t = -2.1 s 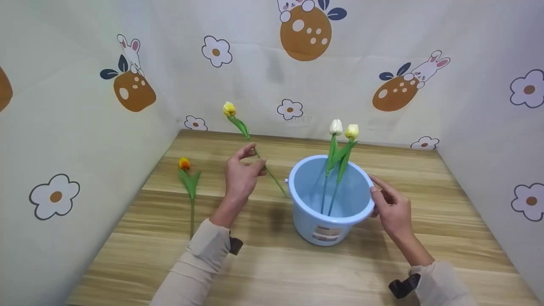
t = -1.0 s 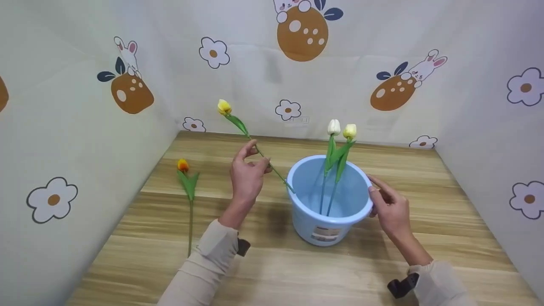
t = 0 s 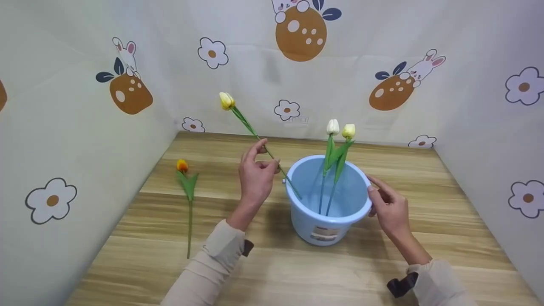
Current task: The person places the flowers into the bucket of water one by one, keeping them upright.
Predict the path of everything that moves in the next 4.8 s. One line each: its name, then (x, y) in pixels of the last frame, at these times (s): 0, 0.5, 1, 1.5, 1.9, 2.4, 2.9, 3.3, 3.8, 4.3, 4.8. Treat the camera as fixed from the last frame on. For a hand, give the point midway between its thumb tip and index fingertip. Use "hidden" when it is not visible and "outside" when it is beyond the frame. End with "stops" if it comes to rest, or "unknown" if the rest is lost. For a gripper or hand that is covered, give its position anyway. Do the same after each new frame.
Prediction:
yellow tulip: (258, 139) (273, 139) (286, 140) (302, 142) (313, 146) (320, 153) (320, 156) (319, 158) (316, 163) (314, 165) (315, 172)
left hand: (270, 152) (282, 156) (293, 157) (307, 160) (314, 165) (319, 172) (317, 174) (315, 178) (312, 189) (315, 190) (303, 164)

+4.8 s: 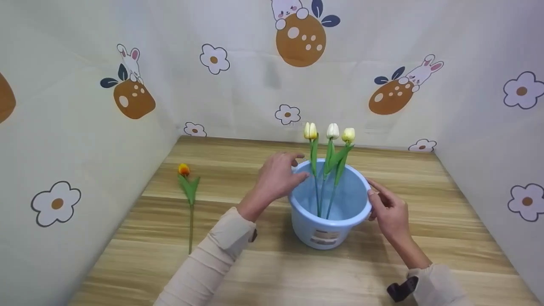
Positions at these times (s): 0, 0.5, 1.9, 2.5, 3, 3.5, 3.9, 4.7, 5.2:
left hand: (303, 168) (276, 163) unknown

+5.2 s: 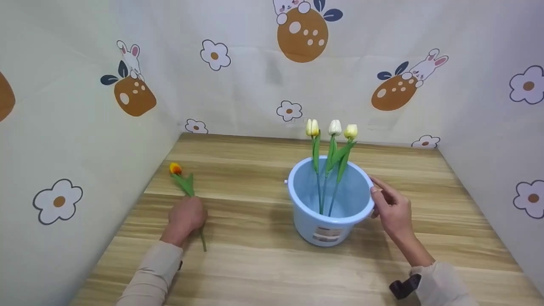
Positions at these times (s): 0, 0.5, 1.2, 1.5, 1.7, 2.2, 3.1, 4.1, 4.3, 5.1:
orange-red tulip: (193, 200) (190, 199) (207, 190) (214, 183) (218, 177) (224, 166) (236, 153) (252, 148) (258, 149) (269, 141)
left hand: (195, 216) (190, 215) (203, 198) (214, 192) (219, 187) (226, 179) (240, 165) (257, 160) (263, 160) (277, 152)

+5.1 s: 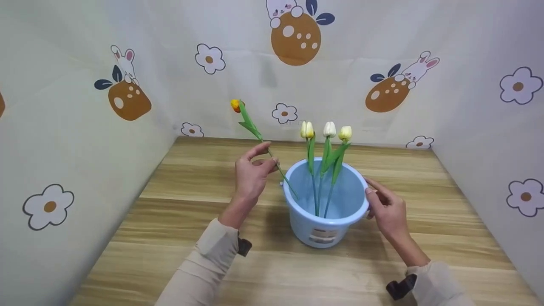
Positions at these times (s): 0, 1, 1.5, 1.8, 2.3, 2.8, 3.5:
orange-red tulip: (264, 144) (284, 151) (290, 159) (293, 162) (296, 165) (297, 166) (298, 172)
left hand: (272, 154) (290, 165) (296, 172) (299, 175) (301, 180) (303, 185) (301, 196)

